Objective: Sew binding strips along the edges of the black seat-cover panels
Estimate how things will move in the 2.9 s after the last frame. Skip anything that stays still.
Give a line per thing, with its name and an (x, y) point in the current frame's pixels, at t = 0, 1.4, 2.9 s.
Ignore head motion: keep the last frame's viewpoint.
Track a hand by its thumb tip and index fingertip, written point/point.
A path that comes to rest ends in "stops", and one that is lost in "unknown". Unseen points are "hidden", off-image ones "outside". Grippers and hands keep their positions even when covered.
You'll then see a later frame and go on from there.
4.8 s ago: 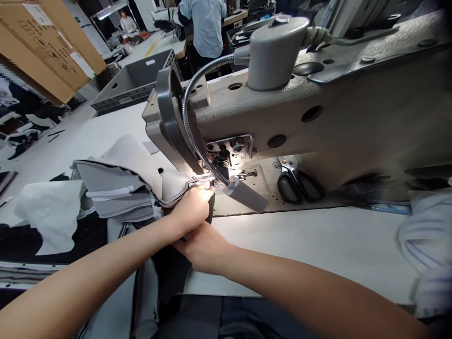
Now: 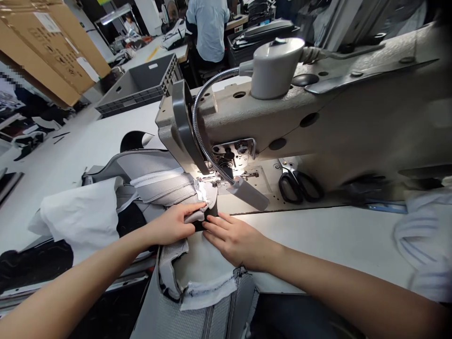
black and grey seat cover: (134, 231) (145, 241) (137, 263)
left hand: (188, 228)/(207, 205) (209, 204)/(213, 207) (208, 201)/(212, 202)
right hand: (216, 239)/(205, 231) (188, 245)/(185, 226) (200, 230)/(189, 220)

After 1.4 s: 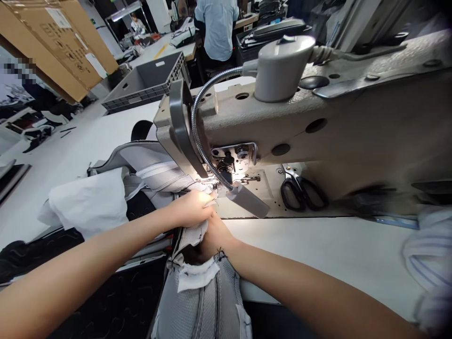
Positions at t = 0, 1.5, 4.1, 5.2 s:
black and grey seat cover: (141, 240) (132, 261) (109, 229) (35, 290)
left hand: (208, 206)/(211, 209) (206, 203)/(211, 204) (105, 248)/(121, 241) outside
right hand: (185, 247)/(183, 227) (198, 232)/(187, 221) (161, 201)/(148, 183) unknown

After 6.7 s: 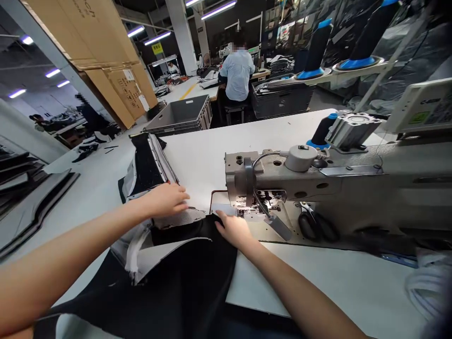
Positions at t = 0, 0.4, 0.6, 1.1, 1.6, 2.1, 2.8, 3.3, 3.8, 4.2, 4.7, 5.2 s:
black and grey seat cover: (159, 245) (159, 266) (164, 263) (159, 257) (172, 247) (161, 239) (165, 254) (169, 240) (154, 251) (158, 252) (152, 265) (137, 268)
left hand: (187, 204)/(188, 201) (136, 251)/(131, 232) (166, 242)/(161, 241) (143, 181)/(142, 190) (185, 233)/(185, 235) (176, 249)/(176, 227) (198, 246)/(207, 243) (181, 227)/(192, 222) (162, 238)/(168, 239) (198, 261)/(205, 256) (162, 244)/(165, 246) (117, 242)/(119, 241)
right hand: (218, 223)/(217, 213) (201, 255)/(193, 235) (182, 269)/(176, 241) (195, 237)/(198, 214) (214, 226)/(211, 225) (198, 219)/(201, 213) (200, 231)/(202, 222) (202, 239)/(205, 213) (187, 232)/(185, 226) (203, 229)/(201, 226) (188, 255)/(187, 247) (180, 248)/(181, 258)

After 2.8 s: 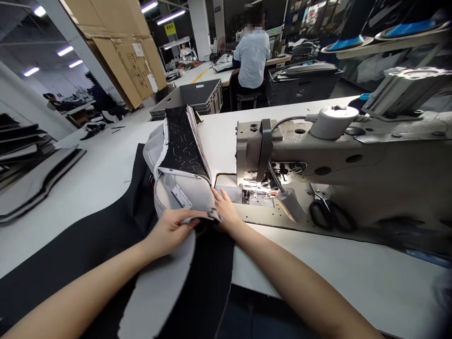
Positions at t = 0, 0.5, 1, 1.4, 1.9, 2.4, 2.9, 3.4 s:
black and grey seat cover: (162, 226) (167, 211) (152, 222) (156, 225) (149, 235) (133, 234) (149, 228) (162, 209)
left hand: (198, 219)/(208, 218) (181, 200)/(193, 196) (161, 208)/(167, 211) (197, 237)/(204, 234) (159, 213)/(163, 218) (112, 203)/(115, 205) (192, 237)/(201, 236) (212, 193)/(217, 192)
right hand: (200, 211)/(203, 202) (202, 215)/(207, 189) (187, 209)/(185, 204) (204, 209)/(201, 207) (186, 231)/(185, 224) (178, 222)/(179, 232) (195, 212)/(190, 213) (211, 319)/(185, 281)

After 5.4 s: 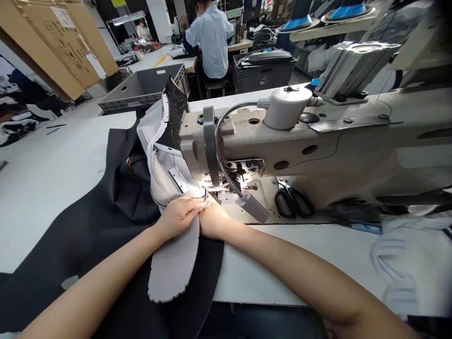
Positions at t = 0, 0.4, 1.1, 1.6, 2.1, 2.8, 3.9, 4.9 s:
black and grey seat cover: (145, 212) (146, 216) (147, 208) (148, 211) (150, 211) (148, 211) (146, 207) (145, 199)
left hand: (198, 207)/(208, 205) (192, 210)/(207, 208) (200, 208)/(212, 208) (206, 208)/(212, 209) (208, 207)/(213, 206) (209, 205)/(214, 205) (218, 218)/(216, 212) (199, 223)/(213, 206)
right hand: (195, 220)/(190, 212) (208, 252)/(194, 239) (212, 237)/(207, 233) (218, 241)/(210, 234) (221, 239)/(211, 232) (222, 235)/(212, 230) (225, 256)/(216, 246) (188, 274)/(185, 267)

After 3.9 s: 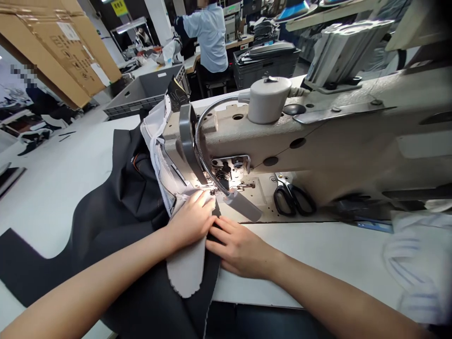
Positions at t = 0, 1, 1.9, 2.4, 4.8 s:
black and grey seat cover: (141, 207) (142, 200) (146, 188) (145, 185) (112, 231)
left hand: (214, 217)/(212, 211) (195, 222)/(210, 206) (195, 235)/(206, 210) (204, 227)/(212, 215) (196, 218)/(211, 212)
right hand: (221, 255)/(211, 245) (184, 273)/(182, 266) (190, 266)/(185, 248) (193, 259)/(190, 241) (198, 276)/(170, 259)

